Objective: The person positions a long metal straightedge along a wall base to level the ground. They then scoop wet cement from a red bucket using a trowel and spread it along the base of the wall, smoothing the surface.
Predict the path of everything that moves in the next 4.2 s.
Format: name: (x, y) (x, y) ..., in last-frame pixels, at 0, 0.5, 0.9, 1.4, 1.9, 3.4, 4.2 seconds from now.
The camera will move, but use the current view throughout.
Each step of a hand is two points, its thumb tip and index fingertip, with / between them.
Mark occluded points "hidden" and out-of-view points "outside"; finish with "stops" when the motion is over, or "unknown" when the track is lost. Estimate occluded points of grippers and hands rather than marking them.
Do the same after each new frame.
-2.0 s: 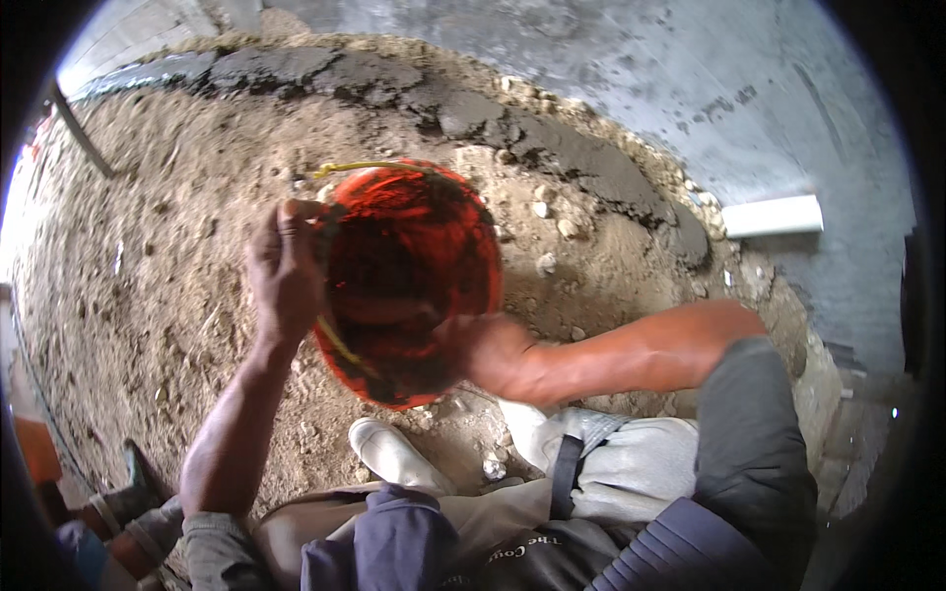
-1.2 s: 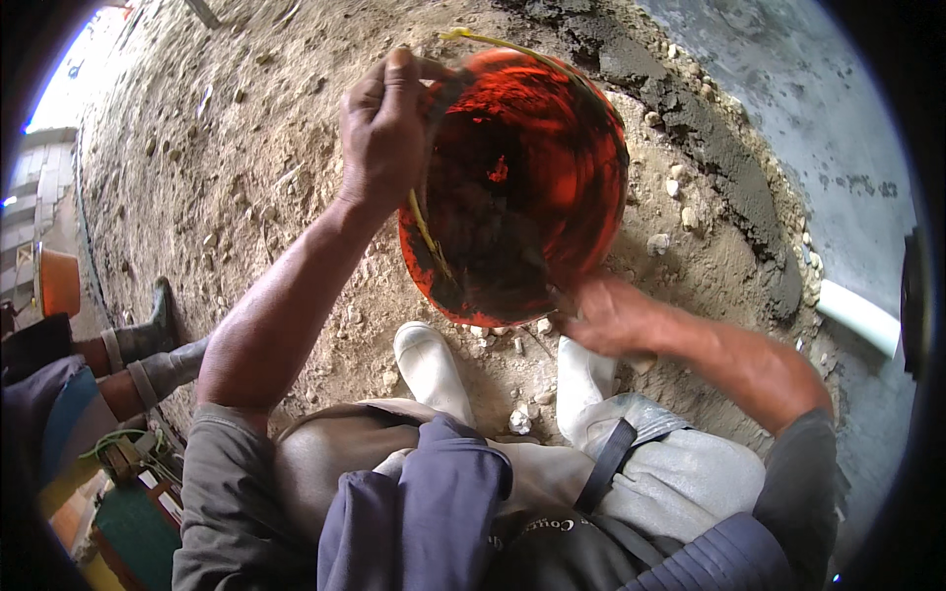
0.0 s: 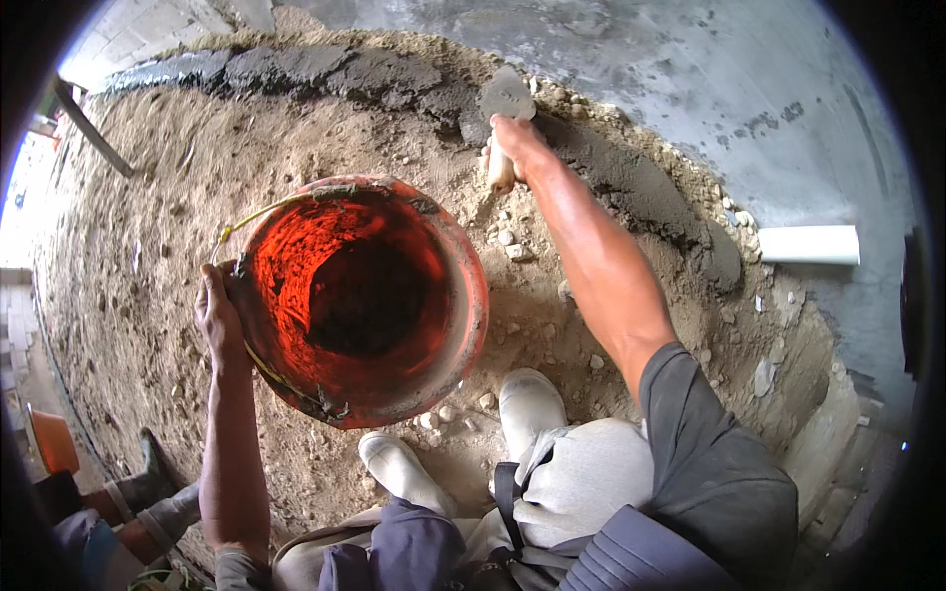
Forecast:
red plastic bucket: (361, 301) (357, 300) (358, 304) (395, 304) (433, 331) (368, 291) (452, 342)
wooden-handled metal trowel: (506, 121) (523, 147) (445, 117) (510, 237) (435, 355) (507, 152) (487, 325)
left hand: (203, 268)/(232, 266) (204, 263)/(232, 262) (203, 274)/(231, 274) (263, 226)/(290, 234) (306, 256)/(345, 258) (205, 261)/(233, 255) (393, 237)/(417, 248)
right hand: (495, 125)/(491, 137) (525, 146)/(508, 161) (444, 120)/(436, 132) (551, 267)/(563, 255) (463, 369)/(439, 352) (496, 156)/(492, 175) (519, 339)/(505, 317)

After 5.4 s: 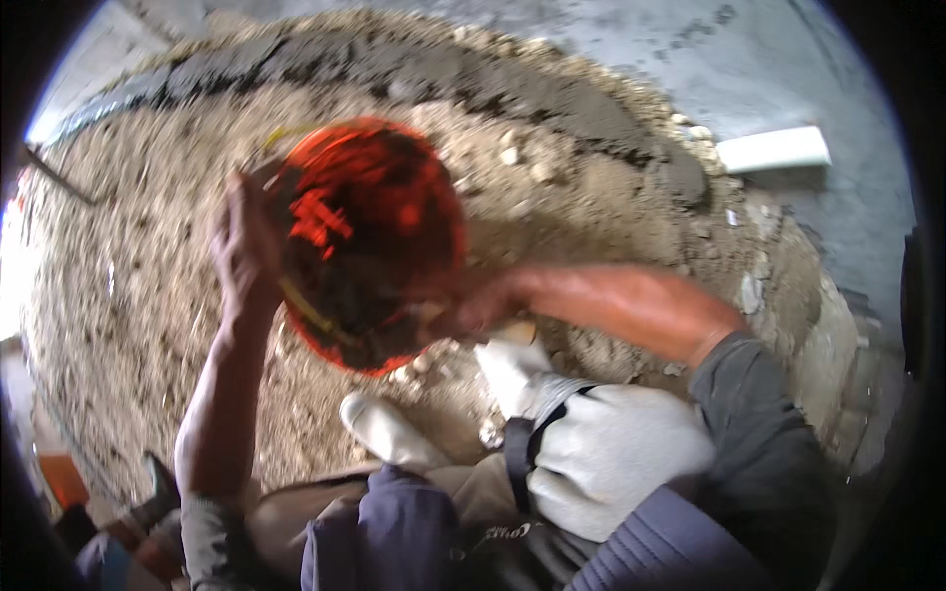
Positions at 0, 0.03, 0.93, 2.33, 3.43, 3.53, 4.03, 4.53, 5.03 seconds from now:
red plastic bucket: (367, 245) (378, 234) (318, 231) (332, 229) (378, 241) (375, 238) (355, 274) (341, 252) (282, 222)
wooden-handled metal trowel: (406, 309) (415, 297) (693, 159) (552, 111) (404, 274) (416, 267) (434, 257) (376, 310) (541, 96)
left hand: (252, 162)/(281, 151) (234, 167)/(271, 154) (165, 199)/(194, 182) (188, 182)/(219, 172) (261, 162)/(301, 163) (253, 167)/(295, 161) (285, 193)/(326, 196) (195, 220)/(243, 204) (133, 244)/(164, 215)
right hand: (433, 336)/(410, 306) (435, 338)/(413, 307) (693, 170)/(704, 163) (571, 138)/(569, 148) (452, 294)/(431, 274) (465, 276)/(444, 256) (465, 268)/(455, 259) (395, 322)/(408, 329) (557, 135)/(559, 133)

